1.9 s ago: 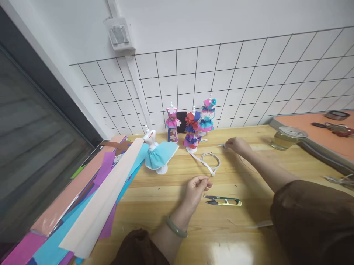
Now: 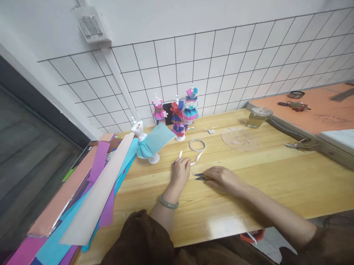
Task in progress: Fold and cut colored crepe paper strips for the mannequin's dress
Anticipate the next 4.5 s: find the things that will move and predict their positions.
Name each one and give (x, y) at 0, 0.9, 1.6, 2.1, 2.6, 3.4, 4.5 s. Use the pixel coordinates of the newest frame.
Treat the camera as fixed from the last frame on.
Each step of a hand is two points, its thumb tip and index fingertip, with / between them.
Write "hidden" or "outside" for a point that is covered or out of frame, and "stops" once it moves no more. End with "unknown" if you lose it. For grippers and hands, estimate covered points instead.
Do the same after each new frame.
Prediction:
black and yellow thread snips: (202, 177) (200, 168) (201, 166) (202, 166) (204, 171) (219, 166) (234, 170)
white tape strip: (187, 160) (186, 158) (183, 158) (175, 157) (183, 158) (197, 160) (267, 191)
left hand: (190, 162)/(193, 160) (186, 158)/(185, 153) (190, 163)/(191, 154) (189, 164)/(191, 152) (185, 162)/(185, 152) (207, 175)/(210, 167) (183, 157)/(182, 154)
right hand: (208, 180)/(202, 178) (197, 163)/(193, 167) (197, 161)/(194, 164) (197, 162)/(194, 166) (198, 164)/(194, 166) (219, 168)/(216, 161) (277, 180)/(285, 184)

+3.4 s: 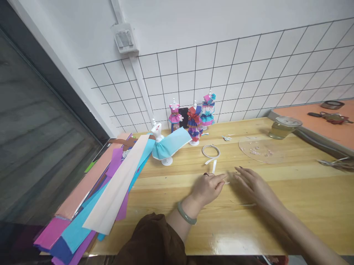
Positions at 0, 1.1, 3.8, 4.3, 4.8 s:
black and yellow thread snips: (237, 175) (254, 181) (254, 181) (254, 181) (246, 175)
white tape strip: (213, 166) (296, 209) hidden hidden hidden
left hand: (223, 183)/(227, 176) (197, 162)/(196, 159) (184, 158)/(182, 156) (184, 157)/(180, 153) (175, 157)/(178, 156)
right hand: (236, 177)/(233, 170) (308, 200)/(319, 205) unknown

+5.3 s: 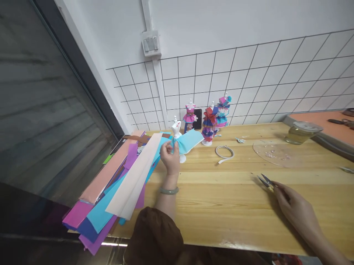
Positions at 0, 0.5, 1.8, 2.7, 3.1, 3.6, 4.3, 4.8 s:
black and yellow thread snips: (268, 183) (263, 184) (211, 176) (205, 172) (205, 169) (204, 169) (216, 179) (219, 180)
mini mannequin with light blue skirt: (182, 141) (180, 140) (188, 146) (187, 145) (189, 145) (190, 146) (186, 140) (188, 141)
left hand: (178, 144)/(173, 142) (179, 137)/(175, 131) (187, 137)/(183, 137) (187, 137)/(183, 136) (189, 137)/(184, 136) (189, 137)/(185, 136) (186, 137)/(182, 132) (189, 140)/(178, 128)
right hand: (275, 191)/(271, 186) (271, 190)/(269, 186) (210, 163)/(201, 169) (203, 161)/(195, 168) (203, 159)/(196, 165) (202, 158)/(195, 165) (214, 167)/(205, 175) (217, 168)/(208, 175)

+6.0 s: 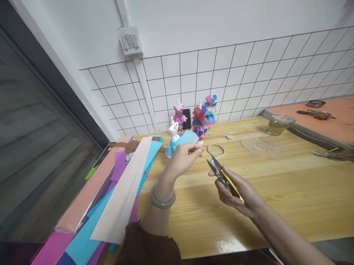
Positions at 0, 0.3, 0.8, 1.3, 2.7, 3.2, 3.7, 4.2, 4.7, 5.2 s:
black and yellow thread snips: (223, 177) (223, 178) (229, 177) (231, 161) (246, 163) (242, 140) (229, 135) (232, 140) (229, 136) (235, 139)
left hand: (203, 150)/(206, 154) (207, 156)/(211, 157) (209, 158)/(211, 162) (214, 159)/(218, 161) (227, 166)/(228, 174) (184, 143)/(187, 144) (166, 137)/(169, 137) (170, 141)/(167, 136) (175, 142)/(171, 137) (181, 143)/(175, 133)
right hand: (221, 167)/(210, 175) (221, 166)/(209, 171) (224, 166)/(215, 173) (229, 159)/(222, 163) (237, 161)/(233, 164) (237, 145)/(237, 145) (228, 137)/(231, 140) (230, 142)/(232, 145) (227, 138)/(229, 139) (229, 143)/(232, 147)

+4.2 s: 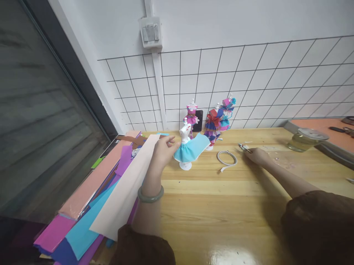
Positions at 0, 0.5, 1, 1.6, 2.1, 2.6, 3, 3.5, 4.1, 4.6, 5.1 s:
black and yellow thread snips: (246, 149) (243, 145) (250, 150) (214, 168) (215, 177) (215, 175) (218, 173) (218, 170) (215, 165) stops
mini mannequin with light blue skirt: (188, 147) (189, 145) (189, 146) (188, 146) (185, 147) (187, 148) (191, 147) (193, 147) stops
left hand: (181, 143)/(178, 137) (185, 145)/(181, 139) (192, 147)/(186, 135) (185, 141)/(184, 136) (180, 138)/(178, 134) (184, 137)/(172, 129) (188, 137)/(172, 127) (189, 137)/(173, 126) (190, 137)/(174, 126) stops
right hand: (243, 152)/(245, 156) (241, 146)/(242, 148) (244, 153)/(245, 158) (215, 161)/(212, 174) (209, 161)/(205, 179) (207, 159)/(205, 175) (210, 155)/(206, 171) (212, 155)/(207, 170) stops

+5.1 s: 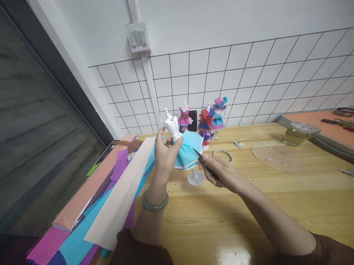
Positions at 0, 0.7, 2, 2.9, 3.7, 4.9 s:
black and yellow thread snips: (206, 164) (207, 162) (206, 161) (206, 159) (208, 157) (208, 155)
mini mannequin with light blue skirt: (185, 148) (188, 147) (187, 147) (185, 147) (190, 149) (194, 149)
left hand: (183, 138)/(166, 126) (188, 139)/(170, 126) (186, 138)/(169, 126) (185, 138)/(173, 128) (190, 139)/(184, 132) (192, 141)/(186, 131)
right hand: (203, 154)/(200, 170) (203, 153)/(203, 171) (204, 154)/(200, 170) (210, 153)/(211, 161) (211, 152)/(211, 160) (212, 151)/(211, 158)

